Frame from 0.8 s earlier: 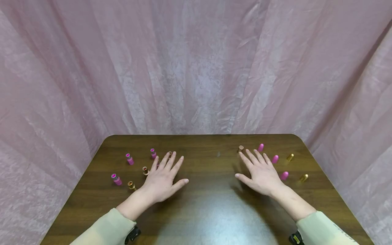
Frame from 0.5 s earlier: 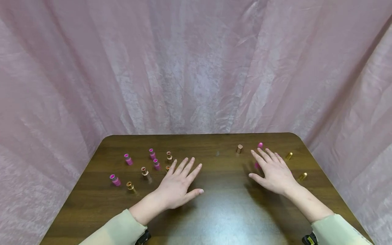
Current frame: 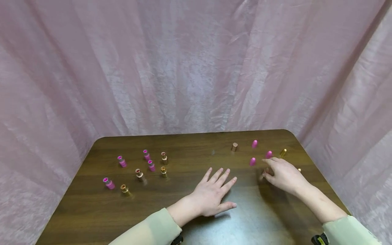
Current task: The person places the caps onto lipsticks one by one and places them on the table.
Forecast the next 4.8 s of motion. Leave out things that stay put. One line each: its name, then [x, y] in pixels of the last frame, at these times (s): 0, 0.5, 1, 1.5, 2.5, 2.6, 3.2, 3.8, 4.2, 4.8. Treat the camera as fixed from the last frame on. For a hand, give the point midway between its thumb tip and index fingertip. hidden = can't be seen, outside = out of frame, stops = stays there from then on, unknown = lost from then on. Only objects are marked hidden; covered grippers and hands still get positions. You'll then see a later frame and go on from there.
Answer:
rose-gold lipstick cap: [266, 171] [265, 172] [264, 173] [262, 173] [240, 174] [240, 173] [233, 175] [232, 176] stops
rose-gold lipstick base: [139, 174] [139, 174] [139, 174] [139, 174] [139, 174] [139, 174] [139, 173] [139, 172] [144, 166] [189, 183]
right hand: [260, 167] [262, 174] [259, 176] [258, 174] [237, 174] [236, 174] [230, 177] stops

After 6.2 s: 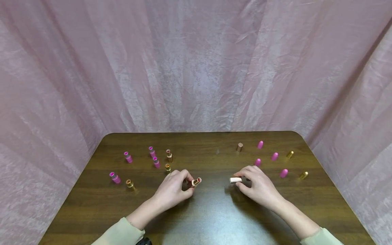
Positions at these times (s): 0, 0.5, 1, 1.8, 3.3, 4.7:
rose-gold lipstick cap: [236, 180] [227, 181] [220, 181] [214, 183] [212, 186] [213, 144]
rose-gold lipstick base: [195, 182] [195, 182] [198, 181] [201, 183] [201, 186] [213, 150]
left hand: [191, 186] [194, 183] [196, 182] [201, 184] [205, 188] [210, 150]
right hand: [233, 180] [224, 180] [218, 181] [212, 182] [210, 185] [235, 184]

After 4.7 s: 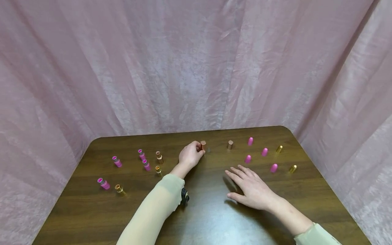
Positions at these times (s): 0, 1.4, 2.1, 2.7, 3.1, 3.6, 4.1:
rose-gold lipstick cap: [203, 144] [197, 139] stops
rose-gold lipstick base: [203, 149] [197, 144] stops
rose-gold lipstick cap: [230, 144] [230, 144] [230, 144] [231, 144] [229, 147] [226, 152] [223, 158]
left hand: [201, 150] [200, 139] unknown
right hand: [225, 182] [230, 168] [231, 151] [227, 144] [227, 145] [227, 147] [222, 160]

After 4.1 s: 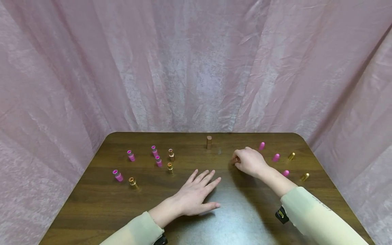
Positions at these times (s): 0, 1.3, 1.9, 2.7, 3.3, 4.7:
rose-gold lipstick cap: [235, 160] [233, 179] [235, 181] [237, 182] [236, 183] [226, 184]
rose-gold lipstick base: [171, 154] [171, 153] [173, 154] [201, 187] [199, 188] [203, 185]
left hand: [218, 190] [173, 152] [172, 155] [198, 186] [198, 190] [201, 186]
right hand: [234, 162] [230, 180] [232, 182] [234, 183] [233, 184] [222, 185]

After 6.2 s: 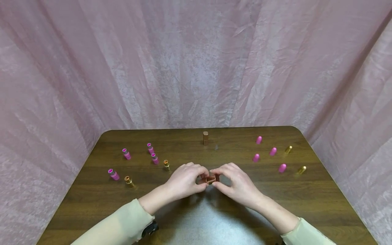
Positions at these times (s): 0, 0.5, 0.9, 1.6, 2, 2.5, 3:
rose-gold lipstick cap: [213, 179] [198, 150] [198, 138] stops
rose-gold lipstick base: [205, 180] [192, 151] [195, 143] stops
left hand: [204, 181] [194, 155] [194, 144] [193, 142] [194, 141] [194, 133] [192, 131]
right hand: [210, 178] [219, 172] [221, 175] [225, 179] [224, 180] [228, 180] [232, 175]

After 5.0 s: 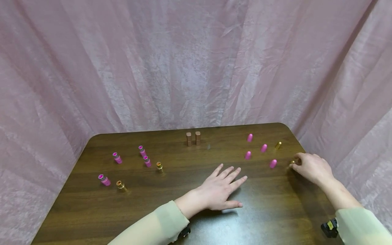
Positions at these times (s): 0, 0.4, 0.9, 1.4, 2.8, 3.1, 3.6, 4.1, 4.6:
gold lipstick cap: [292, 164] [292, 163] [292, 158] [261, 159] [218, 179] [218, 180] [220, 177] [221, 172] [213, 174]
gold lipstick base: [159, 166] [159, 166] [159, 166] [159, 166] [159, 166] [160, 167] [163, 168] [179, 170] [190, 175]
right hand: [289, 161] [287, 163] [286, 158] [259, 159] [215, 179] [215, 180] [217, 178] [218, 173] [210, 174]

